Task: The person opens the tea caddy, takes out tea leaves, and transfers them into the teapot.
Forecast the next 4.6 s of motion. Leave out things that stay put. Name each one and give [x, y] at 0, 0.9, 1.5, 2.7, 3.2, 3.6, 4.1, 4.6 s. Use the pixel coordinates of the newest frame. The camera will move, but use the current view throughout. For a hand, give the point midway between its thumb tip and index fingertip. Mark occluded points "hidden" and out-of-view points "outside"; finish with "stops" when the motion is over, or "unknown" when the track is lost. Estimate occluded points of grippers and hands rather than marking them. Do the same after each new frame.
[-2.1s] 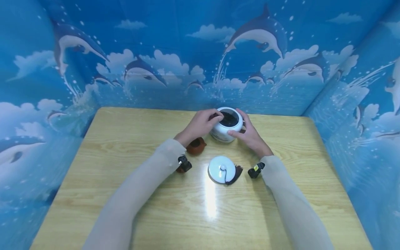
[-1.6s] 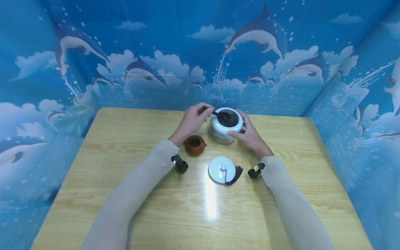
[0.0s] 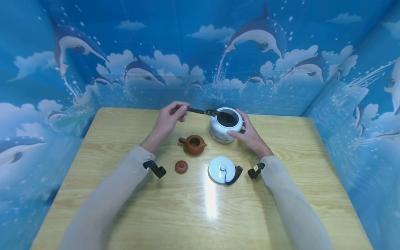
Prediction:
dark wooden tea scoop: [196, 110] [182, 123] [178, 131] [177, 135] [179, 135] [181, 137] [185, 140] [184, 139]
scoopful of dark tea leaves: [212, 112] [197, 125] [193, 134] [193, 140] stops
left hand: [187, 106] [172, 118] [169, 126] [172, 130] [176, 134] [177, 139] [180, 144] [180, 142]

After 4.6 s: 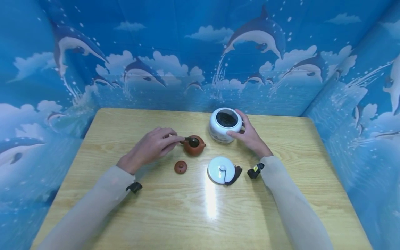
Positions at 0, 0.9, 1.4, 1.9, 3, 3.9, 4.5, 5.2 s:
dark wooden tea scoop: [184, 139] [175, 134] [161, 125] [143, 122] [124, 125] [127, 128] stops
left hand: [180, 143] [166, 130] [151, 123] [134, 121] [115, 126] [119, 133] [125, 131] [168, 150]

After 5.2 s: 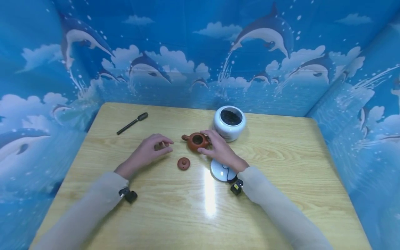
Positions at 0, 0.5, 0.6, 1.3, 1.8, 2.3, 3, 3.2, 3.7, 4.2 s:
small red clay teapot lid: [184, 164] [184, 164] [185, 164] [185, 153] [189, 142] [196, 140] stops
left hand: [172, 147] [186, 162] [187, 164] [187, 154] [192, 143] [197, 140] [198, 140] [199, 139] [199, 139] [201, 137]
right hand: [199, 141] [198, 141] [198, 141] [198, 141] [198, 141] [198, 141] [197, 141] [198, 141] [197, 140] [207, 135]

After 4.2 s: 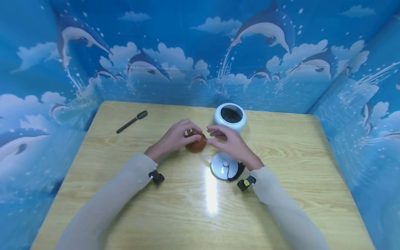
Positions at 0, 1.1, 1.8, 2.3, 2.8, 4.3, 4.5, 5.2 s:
white tea caddy lid with tassel: [224, 166] [224, 166] [225, 166] [226, 166] [228, 159] [232, 116] stops
left hand: [201, 135] [227, 152] [231, 161] [229, 167] [230, 159] [234, 113] [235, 110] [239, 109]
right hand: [207, 133] [242, 109] [237, 116] stops

